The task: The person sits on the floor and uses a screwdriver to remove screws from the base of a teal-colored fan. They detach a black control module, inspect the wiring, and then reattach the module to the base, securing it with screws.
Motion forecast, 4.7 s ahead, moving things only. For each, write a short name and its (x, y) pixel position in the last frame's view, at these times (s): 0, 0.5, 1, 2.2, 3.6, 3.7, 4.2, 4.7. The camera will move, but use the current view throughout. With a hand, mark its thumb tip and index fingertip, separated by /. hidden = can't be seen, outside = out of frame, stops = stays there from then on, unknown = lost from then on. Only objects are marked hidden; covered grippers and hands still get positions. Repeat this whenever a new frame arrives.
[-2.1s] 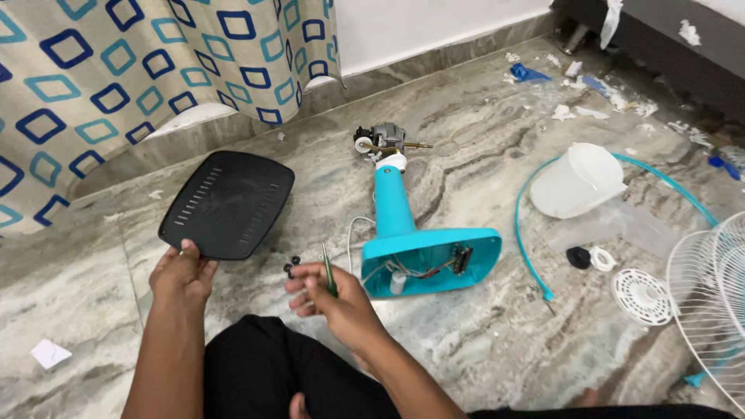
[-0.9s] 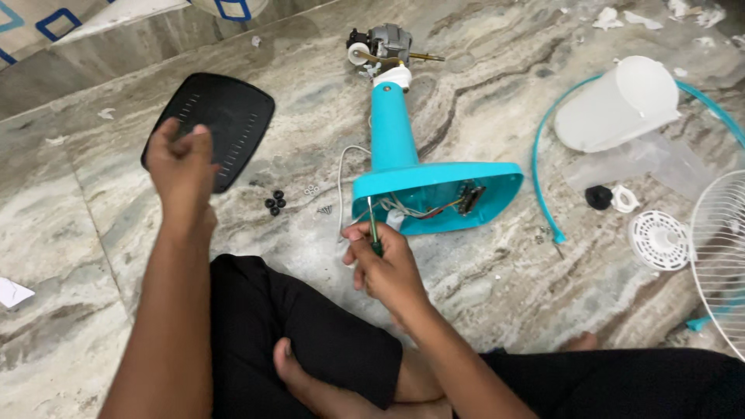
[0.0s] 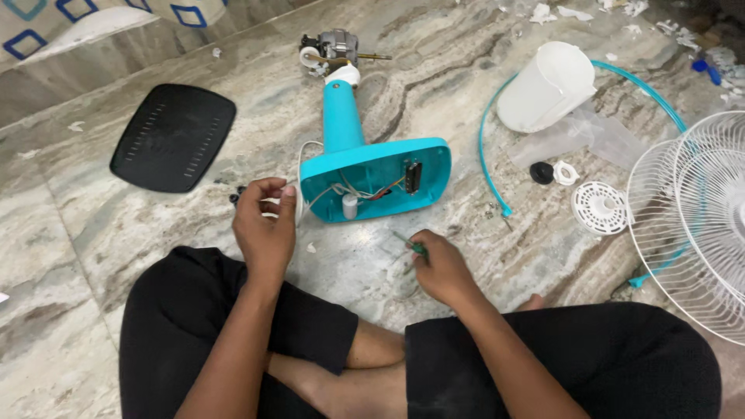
green-handled screwdriver: (412, 244) (387, 268) (385, 266) (388, 260) (397, 250) (401, 247) (477, 252) (618, 240)
left hand: (290, 188)/(282, 185) (358, 234)/(356, 231) (359, 238)/(350, 241) (354, 243)/(353, 235) (359, 223)/(351, 207) (366, 224)/(358, 211) (451, 244)/(447, 226) (526, 232)/(521, 220)
right hand: (416, 255)/(412, 243) (381, 285)/(398, 280) (380, 280)/(396, 279) (395, 269)/(393, 267) (396, 258)/(393, 255) (398, 256)/(397, 255) (472, 268)/(470, 260) (622, 260)/(606, 250)

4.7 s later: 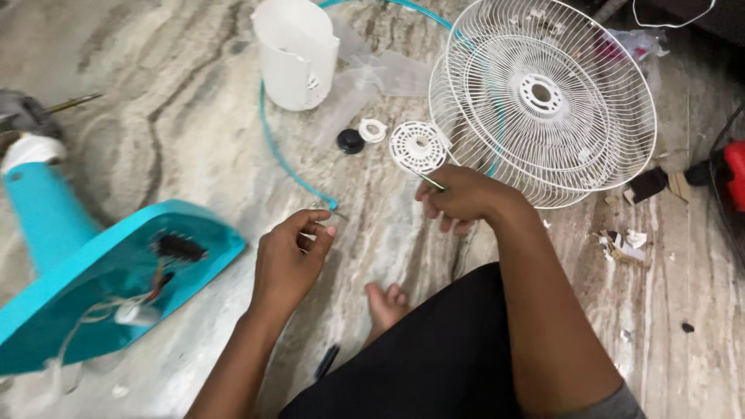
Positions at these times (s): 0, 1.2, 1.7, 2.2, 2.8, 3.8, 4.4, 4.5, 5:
green-handled screwdriver: (430, 182) (525, 120) (435, 141) (360, 168) (395, 149) (242, 263) (225, 240) (224, 242) (214, 250)
white wire front fan grille: (541, 93) (560, 78) (577, 62) stops
left hand: (332, 230)/(326, 216) (371, 172)/(365, 163) (368, 169)/(361, 161) (309, 150)/(300, 143) (291, 155)/(285, 139) (165, 317)/(160, 301) (126, 293)/(114, 289) (131, 290)/(119, 287) (162, 267)/(141, 232)
right hand: (439, 201)/(426, 195) (505, 129)/(500, 125) (433, 157)/(423, 150) (368, 183)/(355, 173) (392, 160)/(382, 155) (245, 280)/(236, 262) (229, 264)/(222, 236) (230, 274)/(223, 250) (214, 280)/(217, 267)

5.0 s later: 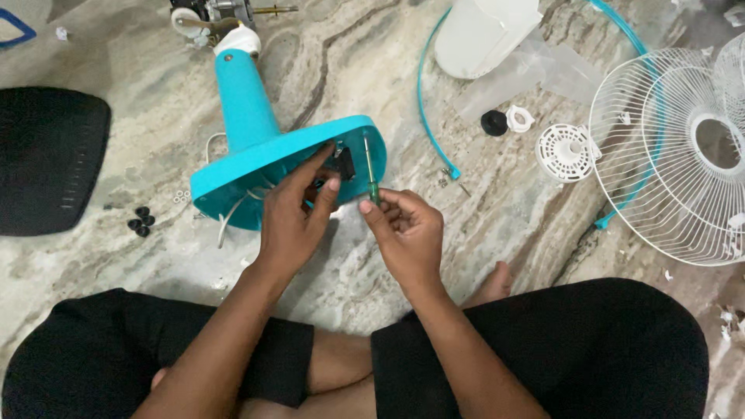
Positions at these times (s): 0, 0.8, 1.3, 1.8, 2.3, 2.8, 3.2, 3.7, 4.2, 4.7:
green-handled screwdriver: (372, 183) (359, 195) (359, 202) (372, 199) (369, 191) (367, 186) (369, 188) (371, 193) (355, 194) (386, 195)
teal fan base with neck and motor: (270, 149) (270, 149) (273, 142) (277, 140) (275, 130) (275, 127) (274, 128) (274, 129) (280, 134) (277, 134)
left hand: (339, 181)/(330, 145) (340, 187)/(332, 151) (338, 178)/(309, 128) (330, 144)/(330, 117) (343, 151)/(324, 110) (342, 149)/(325, 111) (342, 150)/(325, 111) (341, 150)/(327, 113) (351, 158)/(338, 127) (348, 159)/(331, 123)
right hand: (365, 209)/(368, 198) (360, 211)/(360, 210) (362, 215)/(359, 212) (370, 217)/(368, 207) (365, 203)/(366, 193) (366, 200)/(366, 193) (368, 200)/(372, 192) (369, 202)/(376, 189) (372, 207)/(372, 213) (384, 201)/(389, 186)

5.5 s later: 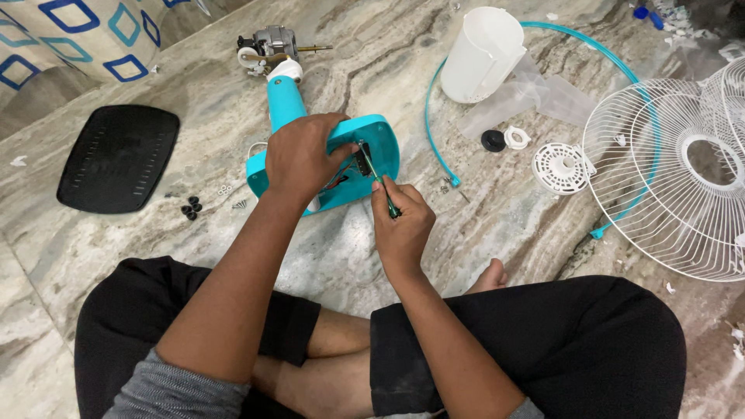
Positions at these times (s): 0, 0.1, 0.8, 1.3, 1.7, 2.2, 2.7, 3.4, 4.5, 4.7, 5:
green-handled screwdriver: (380, 182) (380, 182) (377, 183) (370, 173) (368, 170) (374, 175) (371, 163) (372, 165) (370, 163) (373, 165) (371, 174)
right hand: (376, 185)/(381, 174) (376, 185)/(381, 175) (374, 186)/(380, 176) (366, 189)/(370, 172) (367, 185)/(367, 168) (375, 175)/(378, 189) (375, 182)/(375, 165) (375, 174)/(377, 167) (375, 182)/(378, 166) (379, 184)/(381, 170) (363, 181)/(369, 170)

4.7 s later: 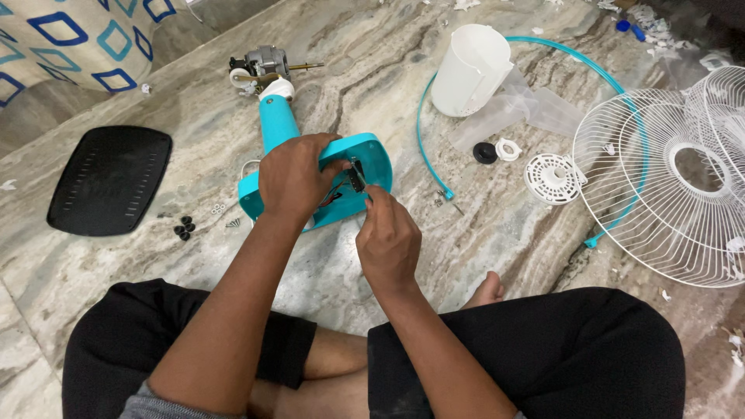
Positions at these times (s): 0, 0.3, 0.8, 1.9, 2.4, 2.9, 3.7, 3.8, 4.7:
green-handled screwdriver: (363, 183) (361, 192) (358, 190) hidden hidden hidden (429, 193) (396, 208) (381, 202)
right hand: (370, 201)/(371, 188) (354, 199)/(359, 188) (357, 199)/(362, 189) (473, 197)/(473, 191) (475, 195)/(476, 192) (502, 181)/(502, 176) (418, 186)/(433, 175) (390, 212)/(388, 208) (377, 210)/(385, 196)

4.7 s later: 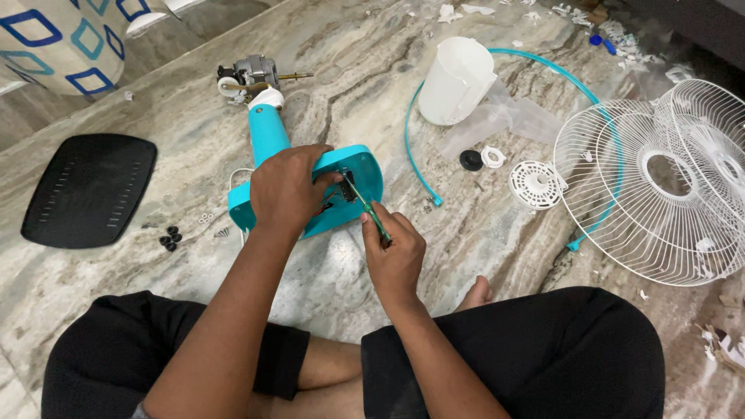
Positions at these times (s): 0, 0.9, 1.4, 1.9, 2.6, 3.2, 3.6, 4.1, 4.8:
green-handled screwdriver: (369, 208) (368, 209) (358, 198) (354, 195) (360, 204) (359, 205) (352, 197) stops
right hand: (365, 215)/(373, 202) (364, 216)/(372, 201) (361, 217)/(360, 201) (354, 210)/(359, 193) (356, 211)/(365, 202) stops

